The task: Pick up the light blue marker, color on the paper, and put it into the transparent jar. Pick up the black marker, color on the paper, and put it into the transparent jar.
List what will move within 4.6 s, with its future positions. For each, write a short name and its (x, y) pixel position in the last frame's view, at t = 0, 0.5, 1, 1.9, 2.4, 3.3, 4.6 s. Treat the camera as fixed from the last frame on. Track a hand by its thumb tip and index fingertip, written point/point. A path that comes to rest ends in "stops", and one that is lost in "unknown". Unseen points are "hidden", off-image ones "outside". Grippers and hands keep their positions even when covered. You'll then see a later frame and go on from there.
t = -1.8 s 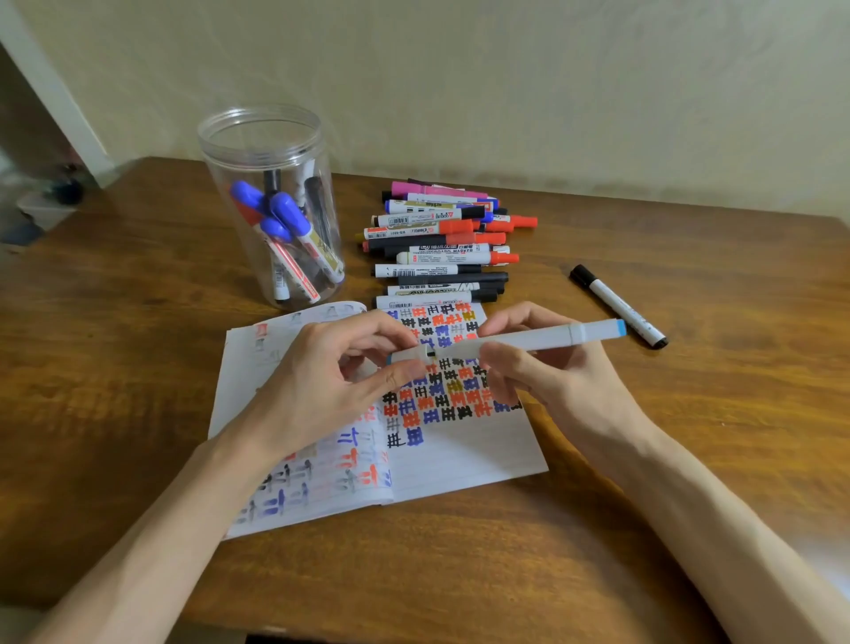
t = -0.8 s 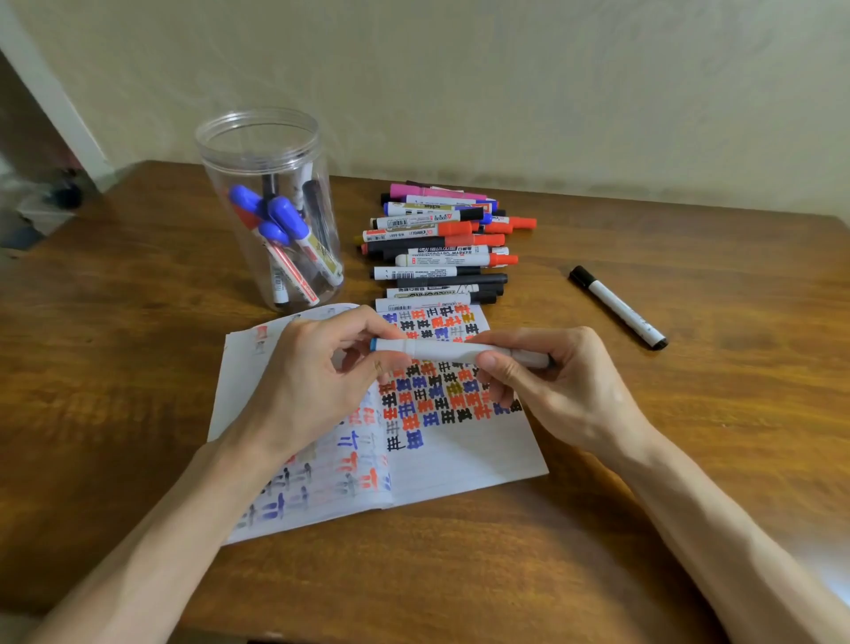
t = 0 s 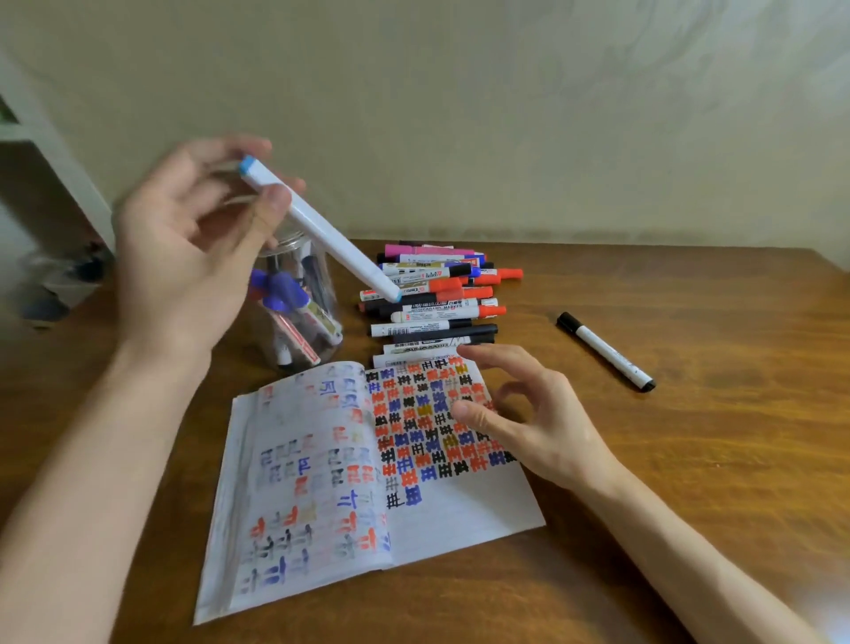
white marker with light blue ends: (323, 230) (230, 182) (211, 129) (612, 359) (623, 358) (592, 381) (592, 381)
white marker with black cap: (428, 356) (428, 356) (428, 356) (428, 356) (428, 356) (432, 356) (498, 357)
left hand: (281, 183)/(261, 150) (205, 153)/(193, 114) (162, 102)/(117, 73) (416, 362)/(413, 331) (394, 373)/(393, 346) (400, 366)/(393, 345) (454, 409)/(450, 390)
right hand: (459, 404)/(460, 345) (440, 393)/(434, 350) (450, 383)/(451, 331) (580, 352)/(585, 339) (601, 344)/(605, 332) (543, 351)/(543, 329) (463, 367)/(461, 386)

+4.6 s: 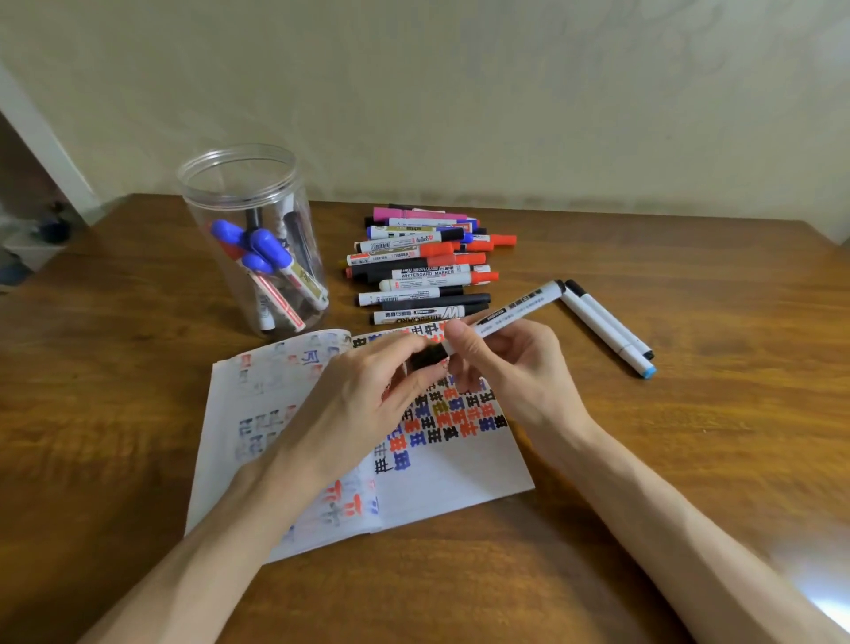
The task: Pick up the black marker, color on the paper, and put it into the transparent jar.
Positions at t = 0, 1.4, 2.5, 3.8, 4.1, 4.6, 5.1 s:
white marker with black cap: (491, 321) (482, 378) (478, 381) (486, 376) (482, 379) (484, 376) (515, 349)
left hand: (445, 373)/(441, 354) (407, 355)/(417, 354) (404, 361)/(410, 335) (400, 357)/(405, 331) (399, 356)/(404, 332) (394, 354)/(405, 326) (405, 376)/(408, 348)
right hand: (455, 330)/(453, 349) (426, 409)/(423, 415) (424, 420)/(428, 425) (430, 410)/(435, 423) (426, 415)/(432, 426) (431, 409)/(439, 423) (467, 357)/(466, 361)

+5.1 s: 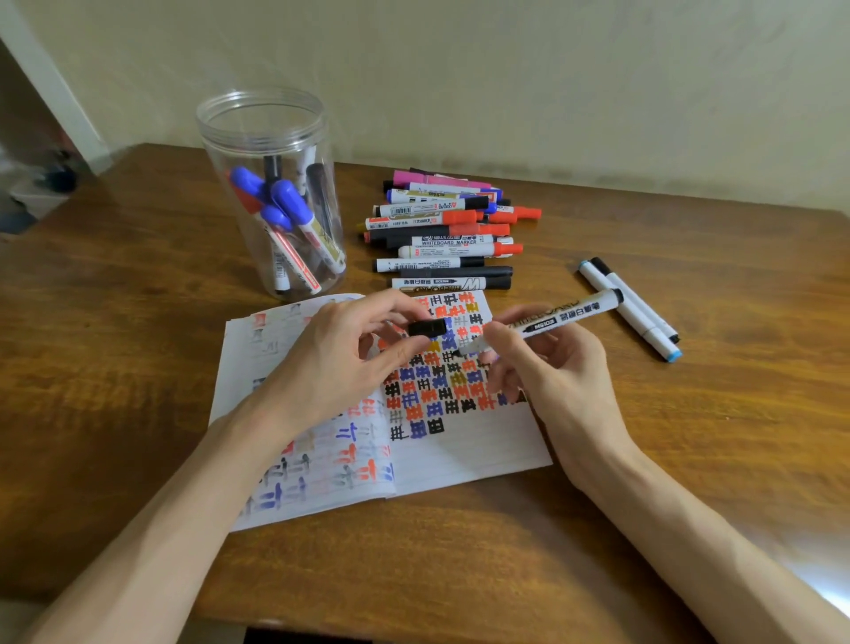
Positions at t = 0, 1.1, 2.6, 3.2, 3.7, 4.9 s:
white marker with black cap: (542, 323) (477, 327) outside (268, 134) (308, 197) (308, 197)
white WHITEBOARD marker with black cap: (449, 283) (449, 283) (449, 283) (449, 283) (449, 283) (452, 261)
left hand: (425, 345)/(430, 316) (410, 332)/(415, 313) outside (255, 86)/(217, 35) (327, 152)/(291, 152) (409, 263)/(409, 228)
right hand: (493, 328)/(491, 332) (507, 328)/(502, 326) (470, 338)/(468, 277) (473, 338)/(468, 285) (473, 340)/(466, 288) (497, 320)/(503, 275)

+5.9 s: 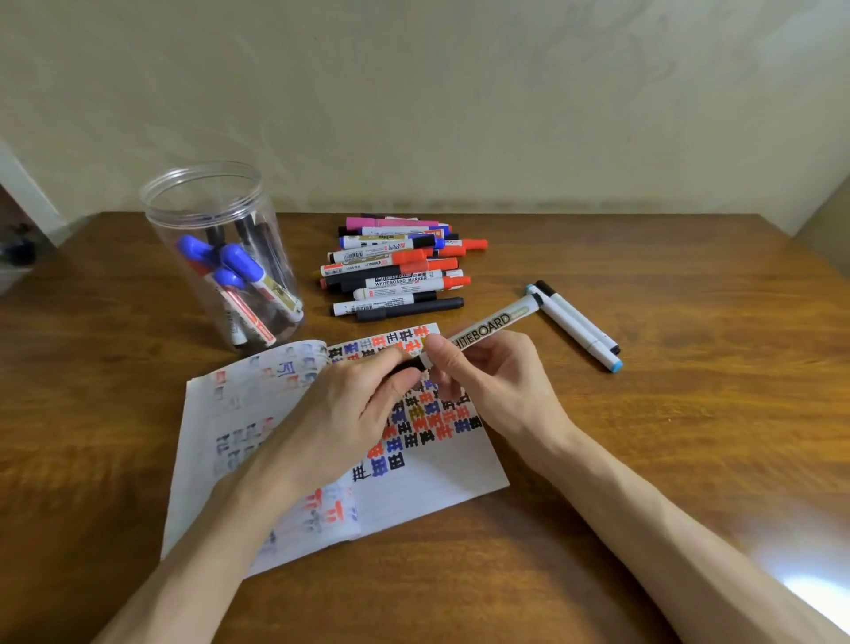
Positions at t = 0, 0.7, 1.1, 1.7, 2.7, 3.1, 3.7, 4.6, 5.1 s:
white WHITEBOARD marker with black cap: (478, 331) (481, 335) (479, 341) (455, 367) (460, 374) stops
left hand: (420, 374)/(424, 383) (399, 376)/(390, 421) (388, 389)/(391, 401) (385, 380)/(381, 388) (374, 364)/(377, 367) (373, 365)/(375, 356) stops
right hand: (433, 340)/(431, 369) (451, 346)/(442, 364) (436, 365)/(436, 373) (411, 386)/(413, 403) (414, 408)/(413, 413) (413, 409)/(417, 416) (414, 413)/(416, 418) (419, 406)/(423, 415) (416, 415)/(418, 420)

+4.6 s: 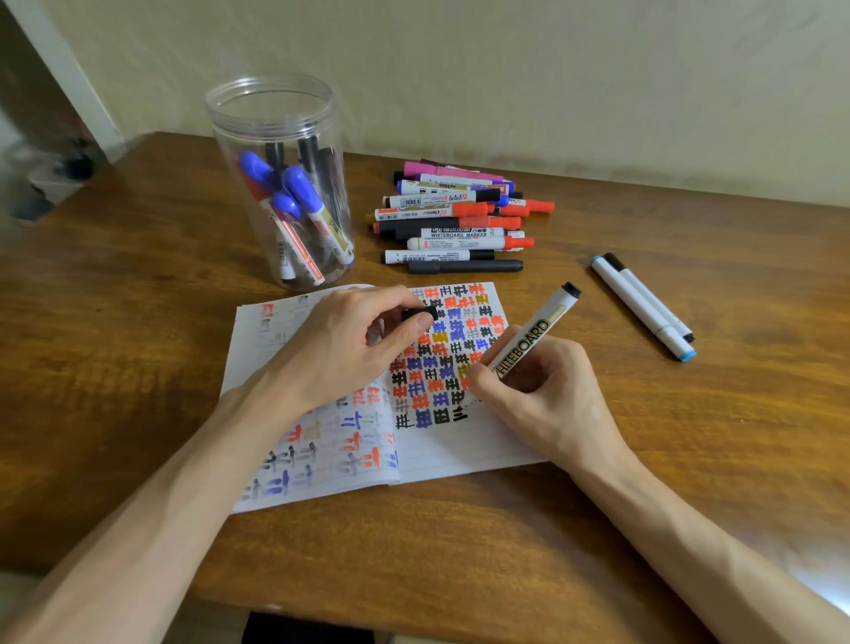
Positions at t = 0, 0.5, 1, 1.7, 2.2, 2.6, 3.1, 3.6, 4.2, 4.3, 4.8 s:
white WHITEBOARD marker with black cap: (529, 336) (523, 338) (526, 336) (534, 330) (557, 318) (527, 325) (506, 314) (494, 332) (482, 313) (475, 304) (334, 96)
left hand: (430, 315)/(432, 313) (429, 316)/(432, 312) (430, 315)/(432, 313) (431, 334)/(440, 311) (453, 343)/(457, 328) (454, 349)/(459, 330) (439, 330)/(450, 310) (436, 332)/(452, 302) (429, 306)/(438, 288) (423, 294)/(427, 277) (295, 10)/outside
right hand: (472, 366)/(475, 376) (468, 375)/(470, 380) (471, 370)/(477, 380) (478, 361)/(481, 371) (503, 320)/(502, 326) (485, 335)/(495, 323) (517, 311)/(511, 310) (505, 342)/(501, 326) (495, 327)/(493, 312) (492, 321)/(489, 300) (463, 314)/(468, 251)

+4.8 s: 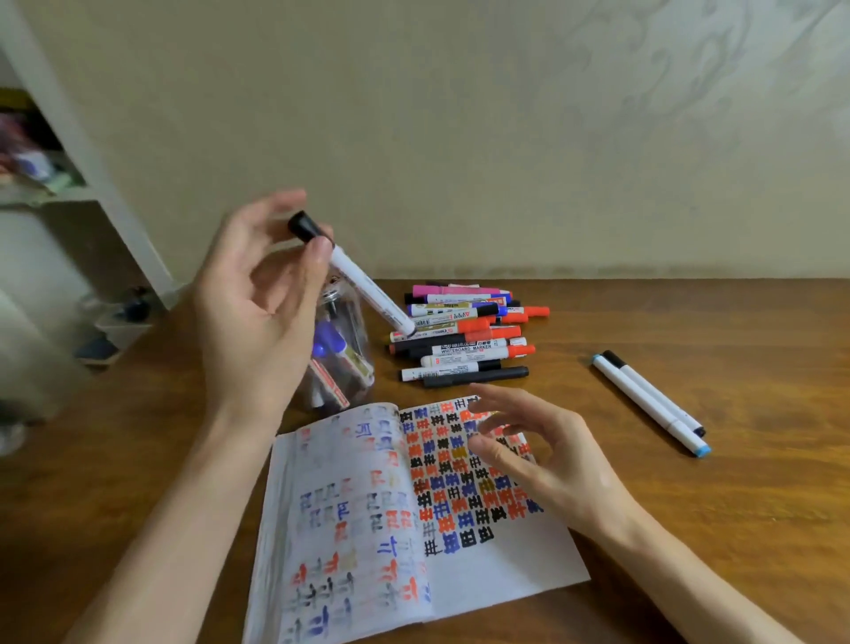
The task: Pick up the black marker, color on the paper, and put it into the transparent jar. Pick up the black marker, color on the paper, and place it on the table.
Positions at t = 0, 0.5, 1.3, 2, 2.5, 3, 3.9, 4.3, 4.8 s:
white WHITEBOARD marker with black cap: (353, 274) (305, 277) (322, 322) stops
all-black marker: (475, 377) (475, 377) (475, 377) (469, 387) (503, 408) (588, 369) (548, 479) stops
left hand: (325, 243)/(305, 208) (294, 246)/(272, 230) (341, 283)/(320, 269) (455, 392)/(452, 372) (485, 444)/(479, 412) (406, 421)/(423, 417) (447, 448)/(447, 426) stops
right hand: (475, 438)/(474, 377) (453, 402)/(451, 355) (467, 403)/(466, 364) (514, 397)/(512, 372) (485, 405)/(476, 421) (561, 358)/(550, 384) (511, 489)/(514, 509) (516, 485)/(521, 507) (513, 488)/(521, 511)

